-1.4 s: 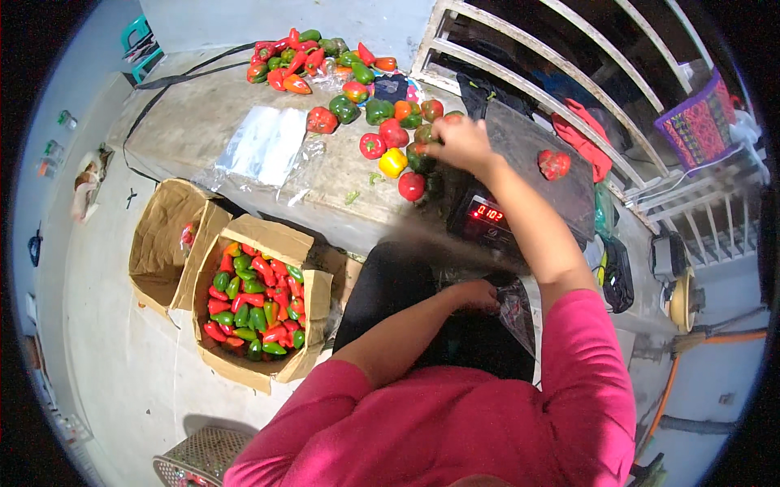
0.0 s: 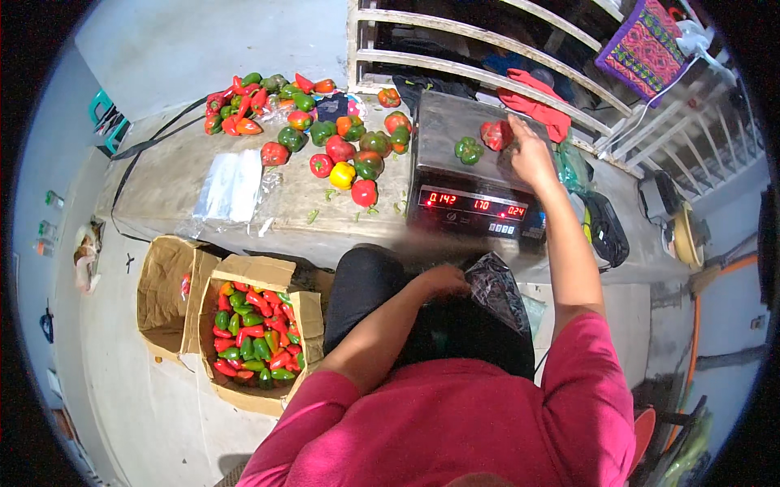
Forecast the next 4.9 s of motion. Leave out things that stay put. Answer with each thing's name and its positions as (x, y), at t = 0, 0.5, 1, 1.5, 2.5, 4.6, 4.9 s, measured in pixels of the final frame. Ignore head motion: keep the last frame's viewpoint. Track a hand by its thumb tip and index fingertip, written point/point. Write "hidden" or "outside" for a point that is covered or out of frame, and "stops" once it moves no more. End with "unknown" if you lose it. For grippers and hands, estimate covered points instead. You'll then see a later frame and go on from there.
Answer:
large wrinkled red pepper: (495, 135) (495, 135) (495, 135) (495, 135) (495, 135) (332, 198) (321, 192)
small green pepper: (468, 150) (468, 150) (407, 134) (369, 138) (374, 120) stops
yellow pepper: (342, 175) (342, 175) (342, 175) (342, 175) (433, 127) (463, 138) (463, 138)
left hand: (465, 293)/(457, 290) (463, 292)/(457, 288) (475, 289)/(471, 287) (480, 293)/(476, 292) (477, 290)/(472, 286) (481, 288)/(484, 278) (491, 285)/(495, 277)
right hand: (520, 149)/(511, 116) (502, 149)/(494, 120) (409, 145)/(397, 121) (367, 146)/(368, 125) (434, 139)/(433, 111) (345, 203)/(330, 185) (322, 175)/(306, 161)

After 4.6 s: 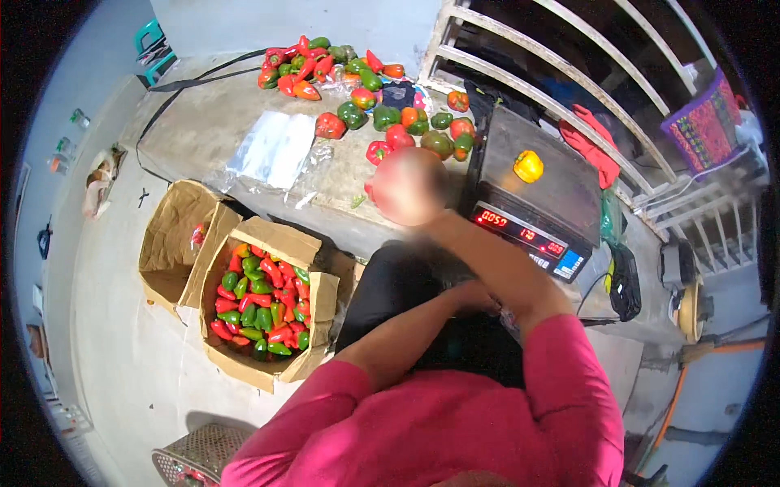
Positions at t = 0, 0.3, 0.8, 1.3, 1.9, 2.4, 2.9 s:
small red pepper with green stem: (378, 152) (364, 156) (460, 105) (548, 171) stops
smooth round red pepper: (409, 193) (409, 193) (409, 193) (409, 193) (409, 193) (409, 193) (464, 157)
left hand: (500, 310)/(504, 301) (509, 309)/(514, 302) (498, 315)/(491, 311) (485, 312)/(479, 310) (474, 307)/(470, 303) (482, 308)/(475, 307) (485, 312)/(478, 307)
right hand: (389, 198)/(378, 176) (369, 163)/(356, 145) (456, 119)/(462, 91) (540, 187)/(552, 148) (572, 192)/(586, 157) (482, 184)/(475, 165) (459, 175)/(472, 144)

